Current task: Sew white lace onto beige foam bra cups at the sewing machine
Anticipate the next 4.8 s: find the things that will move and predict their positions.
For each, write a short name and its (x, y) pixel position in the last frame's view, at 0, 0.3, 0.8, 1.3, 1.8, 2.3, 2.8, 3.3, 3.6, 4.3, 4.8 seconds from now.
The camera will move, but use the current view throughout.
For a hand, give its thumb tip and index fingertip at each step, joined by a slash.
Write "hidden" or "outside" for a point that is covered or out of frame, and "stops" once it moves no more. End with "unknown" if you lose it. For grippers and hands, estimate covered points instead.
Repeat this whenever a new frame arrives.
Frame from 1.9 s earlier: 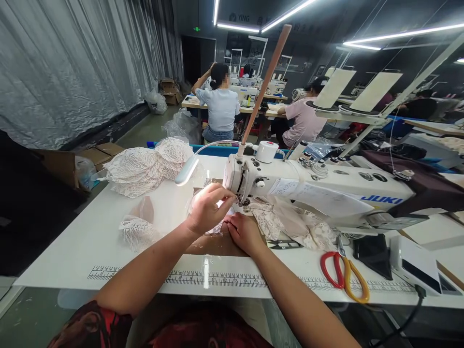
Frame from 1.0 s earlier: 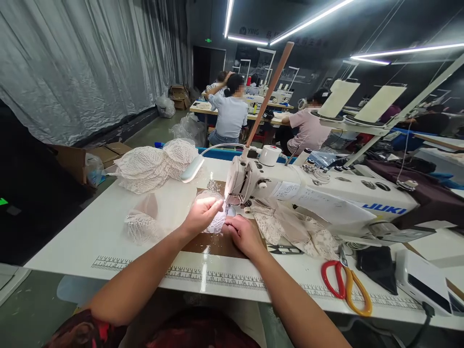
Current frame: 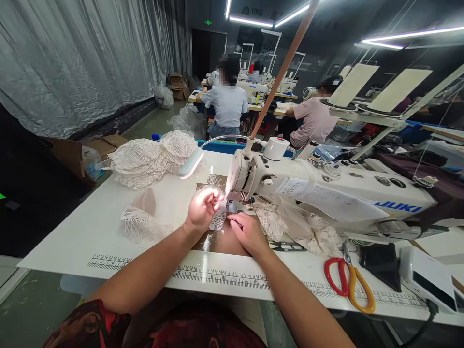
white sewing thread: (220, 196) (212, 190) (232, 196) (235, 201) (237, 215) (232, 214) (235, 209) (231, 205) (228, 206) (237, 233) (244, 231)
left hand: (214, 188)/(205, 202) (201, 178)/(194, 195) (230, 197)/(233, 201) (238, 199)/(227, 211) (238, 218)/(229, 225) (231, 211)/(232, 211) (233, 205)/(234, 207) (229, 205)/(231, 206) (228, 201)/(225, 206) (234, 246)/(231, 255) (239, 225)/(240, 236)
right hand: (234, 221)/(225, 220) (232, 223)/(224, 221) (231, 223)/(225, 221) (231, 222)/(224, 221) (241, 213)/(236, 214) (231, 222)/(231, 227) (236, 206)/(242, 209) (229, 199)/(235, 202) (228, 215)/(230, 221) (237, 246)/(228, 231) (255, 231)/(250, 237)

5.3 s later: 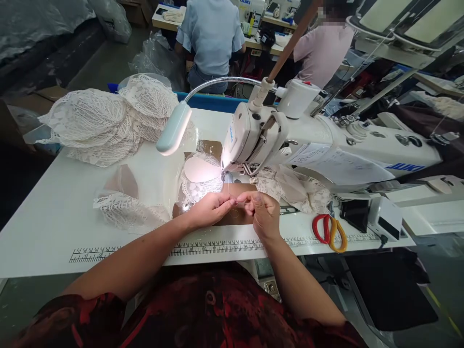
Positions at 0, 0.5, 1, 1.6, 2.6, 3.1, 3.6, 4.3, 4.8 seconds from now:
white sewing thread: (236, 201) (235, 202) (232, 198) (228, 179) (223, 177) (223, 177) (223, 176) (223, 176) (218, 180)
left hand: (237, 202)/(236, 213) (229, 201)/(232, 191) (230, 200)/(228, 205) (224, 176)/(221, 181) (222, 176)/(220, 182) (221, 176)/(222, 182) (221, 175)/(221, 182) (222, 173)/(220, 182) (212, 161)/(210, 168)
right hand: (254, 192)/(245, 207) (249, 187)/(246, 208) (235, 192)/(234, 201) (236, 182)/(234, 191) (227, 177)/(225, 185) (227, 177)/(226, 184) (226, 177)/(225, 185) (224, 174)/(223, 180) (221, 191)/(222, 182)

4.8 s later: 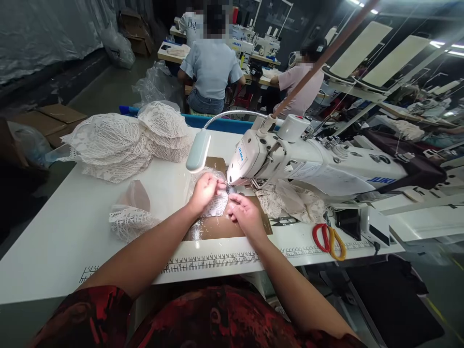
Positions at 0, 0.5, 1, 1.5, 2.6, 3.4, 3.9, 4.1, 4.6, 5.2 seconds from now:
black thread snips: (283, 221) (283, 221) (283, 221) (283, 221) (281, 223) (335, 241) (347, 249) (258, 246) (241, 236) (262, 218)
white sewing thread: (226, 193) (227, 198) (226, 231) (240, 250) (234, 207) (246, 224) (247, 225) (245, 225) (235, 219) (232, 214)
left hand: (220, 176)/(218, 182) (222, 180)/(214, 186) (217, 228)/(202, 237) (241, 313)/(222, 310) (233, 212)/(227, 217) (228, 221)/(224, 226) (231, 221)/(225, 226) (234, 221)/(229, 225) (236, 220)/(232, 224) (229, 203)/(226, 208)
right hand: (230, 204)/(229, 195) (229, 223)/(222, 216) (232, 237)/(223, 236) (233, 214)/(225, 210) (294, 229)/(282, 219) (332, 242)/(329, 231) (348, 260)/(328, 239) (262, 244)/(249, 233) (243, 226)/(236, 221) (263, 219)/(258, 212)

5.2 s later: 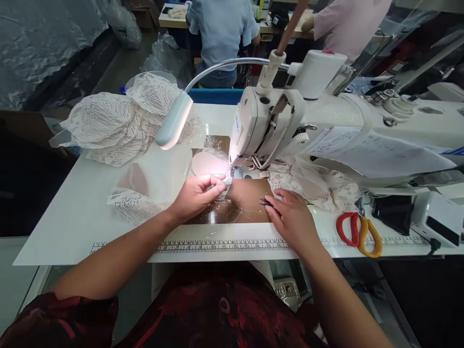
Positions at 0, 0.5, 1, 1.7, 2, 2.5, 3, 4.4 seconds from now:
black thread snips: (272, 203) (292, 208) stops
white sewing thread: (229, 198) (232, 191) (233, 196) (234, 209) stops
left hand: (225, 187)/(223, 191) (225, 176)/(224, 180) (229, 170)/(227, 179) (228, 172)/(227, 180) (222, 170)/(221, 179) stops
right hand: (270, 205)/(266, 197) (240, 182)/(236, 173) (233, 173)/(232, 174) (234, 176)/(235, 178) (234, 176)/(234, 174) stops

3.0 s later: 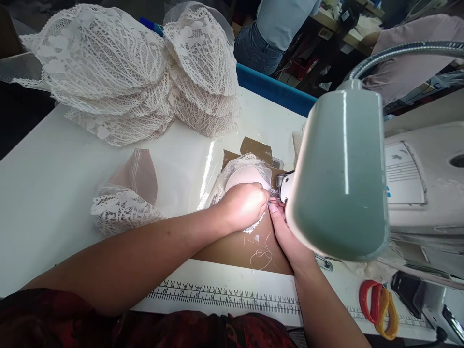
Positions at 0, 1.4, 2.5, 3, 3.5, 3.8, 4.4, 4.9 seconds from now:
left hand: (263, 199)/(257, 205) (266, 199)/(257, 206) (269, 199)/(259, 206) (268, 199)/(259, 206) (269, 198)/(259, 205) (269, 198)/(260, 206) (268, 203)/(266, 207) (267, 204)/(269, 204)
right hand: (271, 206)/(267, 199) (271, 206)/(265, 198) (272, 205)/(266, 198) (271, 206)/(266, 199) (271, 205)/(265, 198) (271, 205)/(266, 197) (280, 209)/(272, 207) (307, 218)/(297, 208)

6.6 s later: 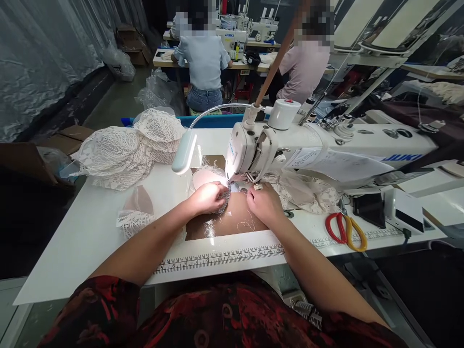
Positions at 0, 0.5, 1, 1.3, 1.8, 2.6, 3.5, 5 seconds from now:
beige bra cup with white lace: (208, 183) (209, 188) (189, 205) (227, 237) (230, 241) (234, 242) (205, 198) (210, 188)
left hand: (224, 200)/(228, 195) (222, 196)/(221, 191) (209, 195)/(208, 200) (231, 229)/(229, 233) (233, 238)/(232, 218) (239, 230)/(237, 234) (224, 195)/(221, 203) (228, 194)/(232, 190)
right hand: (251, 193)/(247, 195) (262, 221)/(258, 212) (261, 257)/(252, 249) (250, 241)/(241, 211) (235, 241)/(229, 222) (240, 226)/(240, 232) (250, 204)/(244, 205) (241, 203)/(229, 196)

